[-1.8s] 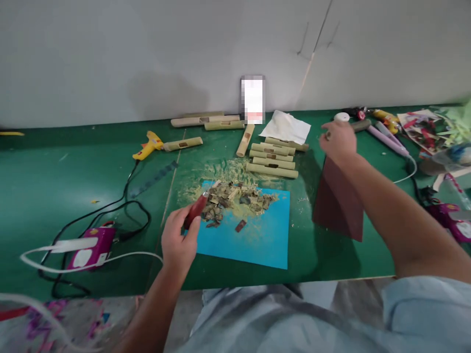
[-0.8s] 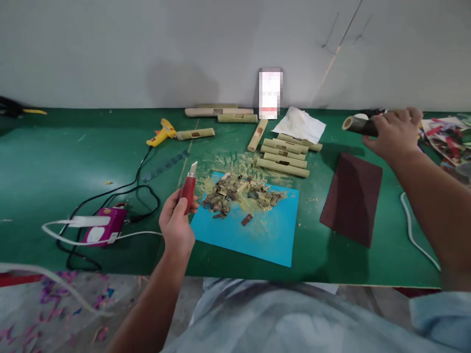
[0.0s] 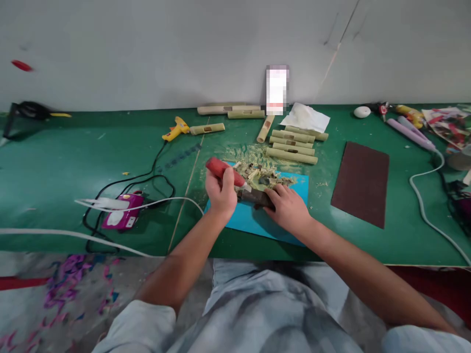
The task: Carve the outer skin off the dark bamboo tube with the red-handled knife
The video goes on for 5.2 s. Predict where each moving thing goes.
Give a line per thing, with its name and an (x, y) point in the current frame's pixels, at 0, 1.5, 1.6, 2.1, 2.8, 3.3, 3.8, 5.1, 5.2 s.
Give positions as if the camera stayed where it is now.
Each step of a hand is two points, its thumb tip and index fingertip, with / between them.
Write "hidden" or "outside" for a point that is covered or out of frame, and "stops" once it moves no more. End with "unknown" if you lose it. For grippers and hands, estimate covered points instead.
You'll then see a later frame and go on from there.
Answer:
red-handled carving knife: (227, 174) (227, 178) (225, 178) (224, 197) (214, 194) (217, 194) (211, 187) stops
dark bamboo tube: (259, 197) (255, 204) (252, 205) (252, 206) (252, 198) (252, 197) (252, 196) (250, 212) (250, 211)
left hand: (185, 171)/(183, 176) (217, 178)/(216, 185) (215, 180)/(215, 186) (217, 200)/(218, 197) (208, 193)/(210, 188) (208, 191)/(211, 190) (201, 183)/(205, 191) (209, 190)/(212, 192) (208, 190)/(210, 189)
right hand: (221, 213)/(219, 199) (227, 219)/(231, 209) (228, 219)/(229, 206) (229, 219)/(226, 207) (236, 206)/(233, 200) (236, 207)/(229, 198) (236, 204)/(233, 194) (233, 223)/(231, 214) (234, 220)/(230, 210)

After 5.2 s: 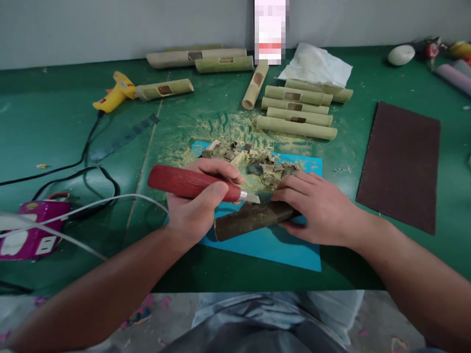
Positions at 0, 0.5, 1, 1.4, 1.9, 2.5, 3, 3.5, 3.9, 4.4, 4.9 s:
red-handled carving knife: (197, 184) (202, 206) (217, 208) (221, 211) (221, 212) (225, 199) (217, 205) (207, 210) (205, 208) (213, 205) (216, 206)
left hand: (182, 192)/(191, 185) (209, 215)/(205, 208) (213, 224)/(213, 209) (218, 225)/(218, 210) (217, 210)/(218, 209) (216, 202)/(217, 201) (207, 199)/(208, 204) (201, 201)/(201, 208) (203, 201)/(204, 207) (218, 211)/(218, 204) (219, 207)/(221, 207)
right hand: (235, 225)/(228, 211) (239, 220)/(229, 208) (234, 220)/(225, 202) (232, 220)/(224, 202) (230, 220)/(223, 201) stops

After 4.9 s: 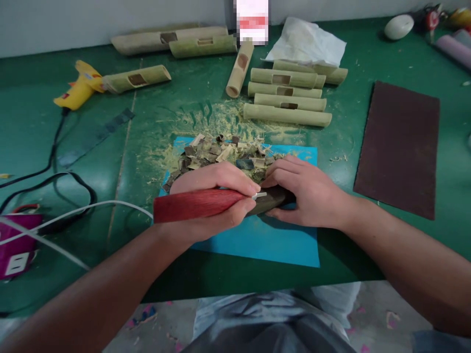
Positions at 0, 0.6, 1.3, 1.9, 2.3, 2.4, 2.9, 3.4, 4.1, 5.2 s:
red-handled carving knife: (205, 204) (179, 218) (200, 209) (206, 209) (208, 214) (206, 216) (188, 223) (185, 234) (172, 228) (206, 223)
left hand: (209, 205)/(211, 205) (190, 207)/(190, 213) (206, 217)/(209, 202) (205, 225)/(213, 205) (206, 225)/(214, 211) (203, 223)/(213, 213) (198, 222)/(205, 223) (199, 234)/(202, 230) (186, 221)/(191, 226) (206, 230)/(215, 222)

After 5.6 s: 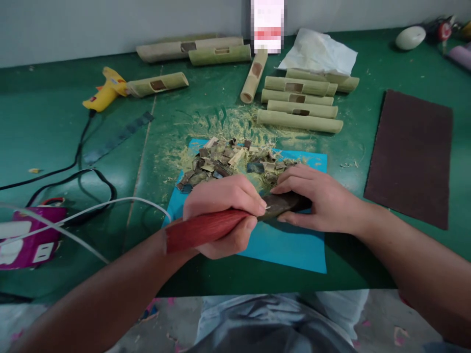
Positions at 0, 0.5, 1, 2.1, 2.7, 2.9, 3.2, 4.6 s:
red-handled carving knife: (212, 227) (199, 231) (198, 230) (192, 226) (193, 228) (188, 228) (193, 227) (192, 208)
left hand: (216, 224)/(224, 228) (208, 224)/(211, 230) (207, 224)/(210, 227) (203, 221)/(205, 224) (204, 223)/(209, 223) (198, 220)/(203, 222) (203, 221)/(209, 221) (184, 215)/(180, 169)
right hand: (232, 223)/(228, 204) (232, 222)/(228, 205) (232, 223)/(227, 205) (232, 223)/(227, 204) (232, 223)/(228, 204) (232, 224)/(227, 204) (232, 224)/(228, 205) (238, 211)/(233, 180)

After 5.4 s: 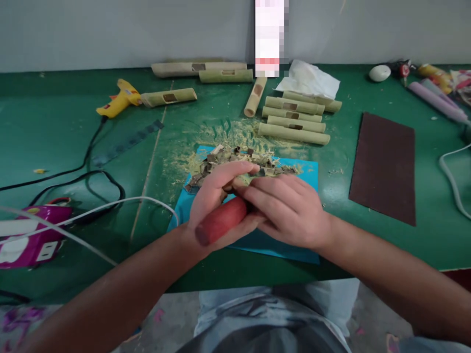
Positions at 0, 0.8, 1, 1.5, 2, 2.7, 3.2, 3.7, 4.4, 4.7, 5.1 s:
red-handled carving knife: (223, 220) (299, 181) (294, 182) (295, 189) (294, 188) (293, 187) (294, 188) (294, 188) (297, 181) (293, 176) (291, 181)
dark bamboo tube: (263, 204) (253, 199) (249, 200) stops
left hand: (224, 227)/(212, 174) (206, 188)/(211, 186) (207, 190)/(213, 188) (206, 189)/(212, 186) (208, 190)/(214, 191) (209, 189)/(214, 193) stops
right hand: (208, 214)/(191, 201) (238, 221)/(240, 203) (237, 218)/(239, 203) (237, 220)/(240, 212) (232, 214)/(237, 213) (232, 217)/(237, 215) (232, 217)/(237, 214) (232, 213)/(237, 212) (234, 205)/(246, 206) (235, 207)/(242, 200) (234, 217)/(237, 204)

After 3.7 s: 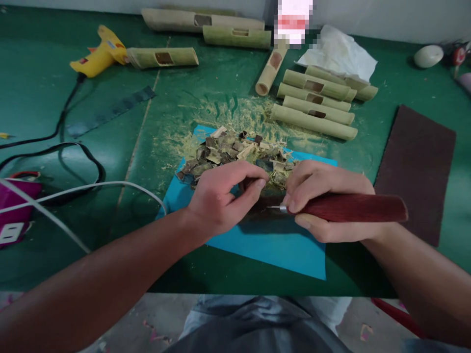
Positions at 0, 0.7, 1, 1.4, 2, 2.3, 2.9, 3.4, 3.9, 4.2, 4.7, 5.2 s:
red-handled carving knife: (343, 208) (351, 199) (349, 191) (342, 197) (349, 205) (367, 202) (353, 193) (342, 197) (352, 201) (361, 201) (367, 196) (375, 209)
dark bamboo tube: (263, 207) (263, 205) (265, 206) (264, 206) (264, 206) (266, 207) (265, 204) (265, 205) (268, 204) (271, 204) (274, 206) (278, 204)
left hand: (216, 186)/(222, 191) (217, 184)/(223, 190) (218, 188)/(224, 193) (218, 189)/(224, 194) (217, 188)/(223, 194) (218, 190)/(223, 194) (218, 189)/(223, 195) (218, 190)/(222, 197) (217, 189)/(218, 198) (220, 197)/(218, 202) (221, 203)/(223, 202) (222, 201)/(226, 200)
right hand: (244, 223)/(253, 224) (249, 214)/(265, 219) (251, 217)/(261, 210) (246, 229)/(254, 215) (250, 222)/(264, 228) (266, 213)/(276, 221) (252, 222)/(263, 209) (243, 231)/(254, 219) (246, 221)/(268, 223) (254, 216)/(278, 221) (261, 214)/(284, 219) (252, 225)/(264, 226)

